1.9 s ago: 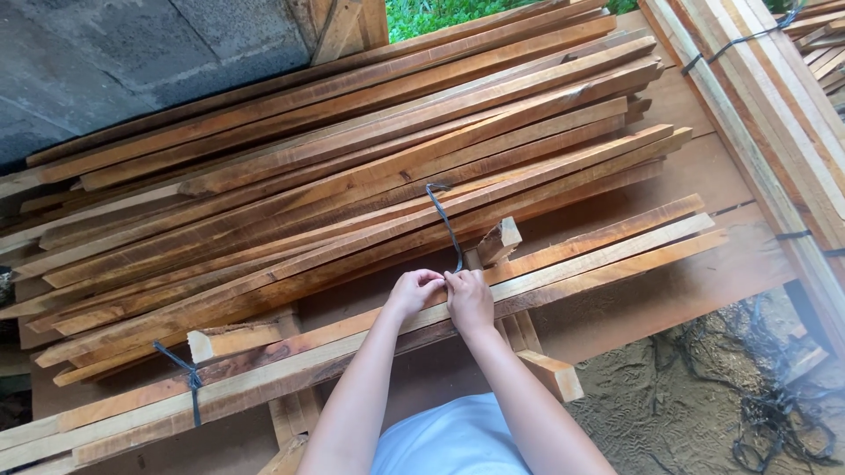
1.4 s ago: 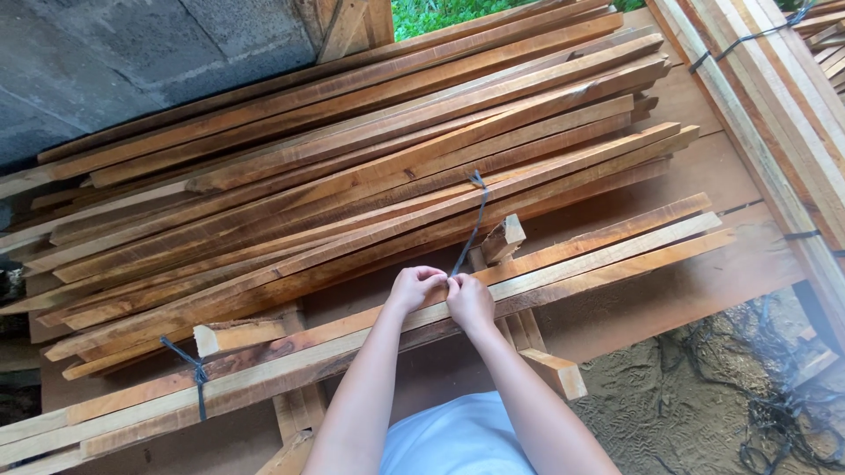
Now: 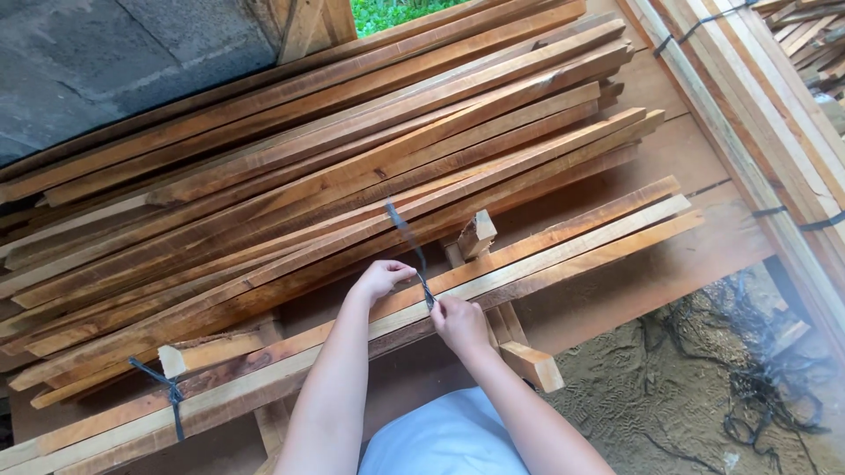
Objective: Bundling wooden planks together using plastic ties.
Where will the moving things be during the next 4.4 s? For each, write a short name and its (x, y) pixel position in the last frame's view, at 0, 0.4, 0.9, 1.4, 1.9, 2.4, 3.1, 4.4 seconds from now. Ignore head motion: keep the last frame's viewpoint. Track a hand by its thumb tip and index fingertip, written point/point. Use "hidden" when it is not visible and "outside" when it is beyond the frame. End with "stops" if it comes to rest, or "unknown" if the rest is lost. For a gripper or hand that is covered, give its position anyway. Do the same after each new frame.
bundle of wooden planks: (357, 340) (357, 340) (357, 340) (357, 340) (357, 340) (357, 340) (357, 340) (390, 360)
black plastic tie: (426, 290) (434, 277) (434, 275) (430, 284) (430, 284) (424, 277) (424, 293) (490, 326)
left hand: (413, 272)/(412, 271) (428, 259)/(431, 265) (419, 252)/(427, 259) (414, 254)/(422, 263) (412, 246)/(423, 253) (423, 276)/(420, 269) (419, 291)/(422, 286) (385, 388)/(350, 354)
right hand: (437, 306)/(442, 316) (443, 284)/(437, 289) (448, 279)/(440, 285) (447, 298)/(437, 308) (445, 312)/(436, 318) (422, 262)/(423, 267) (398, 243)/(404, 244) (405, 375)/(423, 325)

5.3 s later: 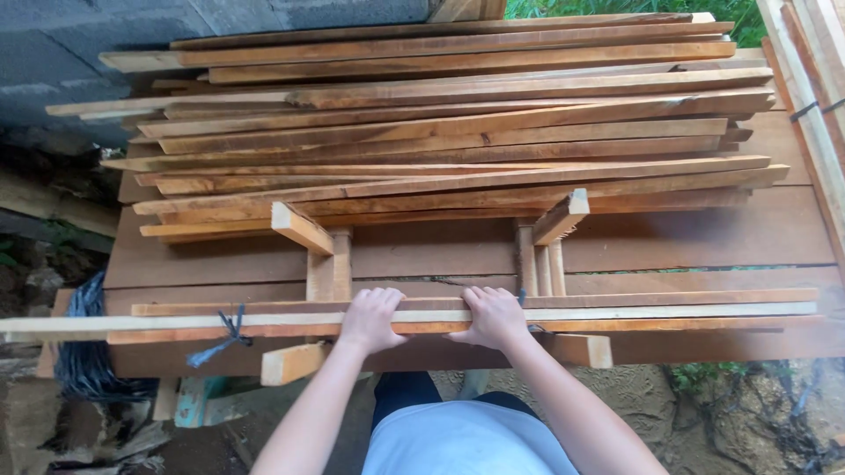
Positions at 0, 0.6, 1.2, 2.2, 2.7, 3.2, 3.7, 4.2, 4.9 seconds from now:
bundle of wooden planks: (425, 317) (429, 315) (397, 311) (372, 303) (374, 308) (398, 311) (420, 312) (419, 316) (418, 293)
black plastic tie: (523, 306) (523, 310) (474, 302) (429, 277) (431, 295) (481, 311) (518, 320) (509, 325) (506, 288)
left hand: (401, 337)/(401, 300) (412, 334)/(393, 290) (225, 319)/(257, 308) (198, 306)/(235, 301) (201, 309)/(238, 306) (234, 309)/(259, 323) (446, 303)/(436, 279) (420, 289)/(400, 293) (412, 253)/(394, 273)
right hand: (451, 337)/(469, 300) (451, 333)/(467, 295) (243, 305)/(284, 287) (212, 279)/(249, 296) (203, 288)/(239, 298) (340, 313)/(359, 287) (468, 311)/(455, 330) (456, 291)/(452, 314) (455, 292)/(446, 299)

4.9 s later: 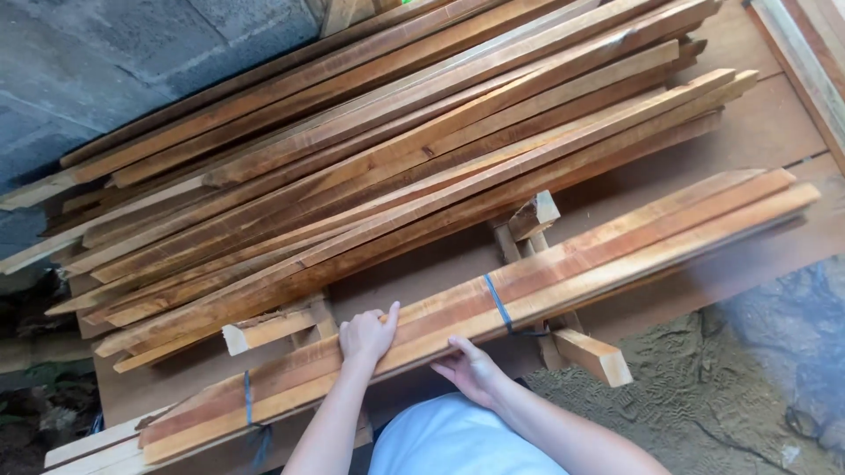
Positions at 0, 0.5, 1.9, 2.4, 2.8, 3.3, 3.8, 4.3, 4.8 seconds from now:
bundle of wooden planks: (416, 338) (420, 349) (412, 357) (403, 358) (380, 370) (376, 369) (352, 375) (371, 369) (396, 369)
black plastic tie: (502, 309) (505, 317) (500, 318) (497, 324) (473, 334) (458, 336) (421, 346) (458, 334) (483, 317)
left hand: (393, 306)/(383, 330) (490, 295)/(470, 309) (461, 348)/(443, 311) (410, 384)/(374, 342) (394, 400)/(386, 369) (192, 439)/(252, 433) (214, 424)/(250, 428) (210, 422)/(262, 428) (372, 393)/(351, 348)
right hand: (450, 340)/(445, 340) (549, 317)/(517, 313) (484, 331)/(491, 347) (384, 346)/(398, 334) (369, 355)/(374, 343) (245, 413)/(270, 387) (191, 433)/(254, 407) (299, 390)/(298, 369) (407, 367)/(432, 329)

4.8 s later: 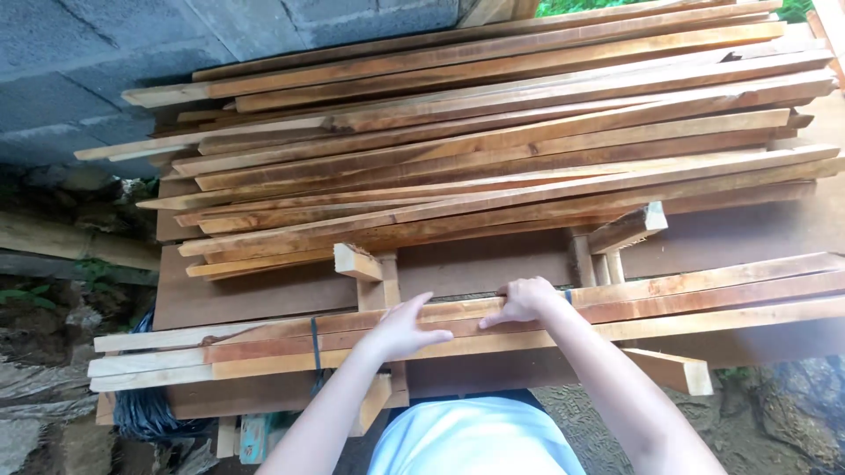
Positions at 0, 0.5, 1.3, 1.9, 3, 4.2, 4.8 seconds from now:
bundle of wooden planks: (469, 327) (475, 326) (464, 295) (470, 297) (472, 302) (478, 328) (478, 332)
left hand: (454, 338)/(431, 296) (438, 345)/(415, 309) (464, 319)/(459, 280) (472, 317)/(460, 281) (471, 323)/(443, 293) (486, 370)/(460, 311) (555, 334)/(526, 305)
right hand: (478, 328)/(500, 304) (484, 333)/(513, 305) (495, 317)/(511, 282) (532, 267)/(550, 279) (515, 318)/(531, 279) (523, 355)/(530, 317) (610, 295)/(567, 323)

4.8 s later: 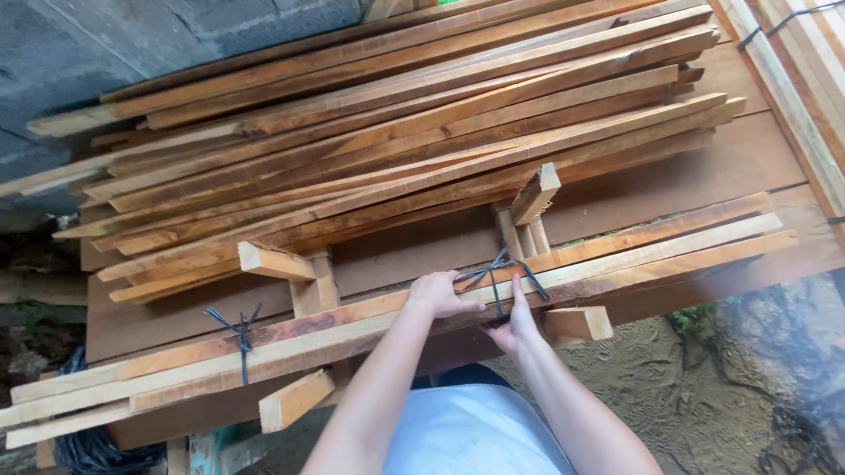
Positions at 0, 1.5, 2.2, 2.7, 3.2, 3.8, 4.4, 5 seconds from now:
bundle of wooden planks: (409, 317) (391, 321) (390, 315) (404, 321) (404, 310) (398, 302) (413, 296) (517, 279)
black plastic tie: (496, 274) (497, 271) (491, 265) (494, 287) (493, 275) (486, 271) (520, 254) (704, 273)
left hand: (482, 308)/(459, 284) (303, 347)/(338, 352) (301, 332)/(342, 338) (308, 337)/(344, 342) (314, 344)/(338, 339) (318, 350)/(332, 336) (329, 380)/(337, 342) (398, 318)/(417, 263)
right hand: (522, 261)/(496, 295) (402, 297)/(438, 296) (400, 293)/(436, 289) (449, 286)/(467, 282) (472, 291)/(479, 280) (468, 282)/(474, 269) (499, 272)/(513, 257) (666, 284)/(656, 264)

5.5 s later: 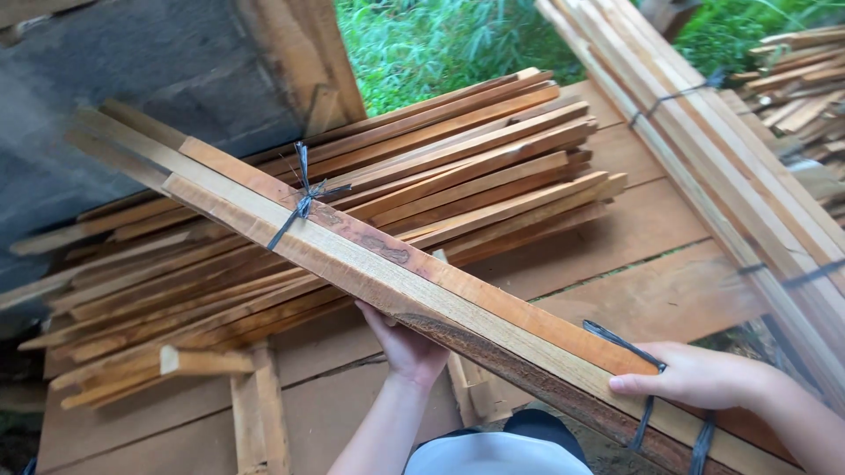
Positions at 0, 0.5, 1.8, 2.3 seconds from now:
bundle of wooden planks: (482, 330) (559, 331) (692, 309) (725, 287)
black plastic tie: (652, 389) (741, 431) outside outside
left hand: (356, 310)/(407, 284) (460, 286)/(499, 280) (610, 246)/(610, 249) (661, 217)/(660, 230)
right hand: (615, 385)/(625, 362) (693, 440)/(678, 436) (815, 408)/(799, 413) (832, 393)/(807, 404)

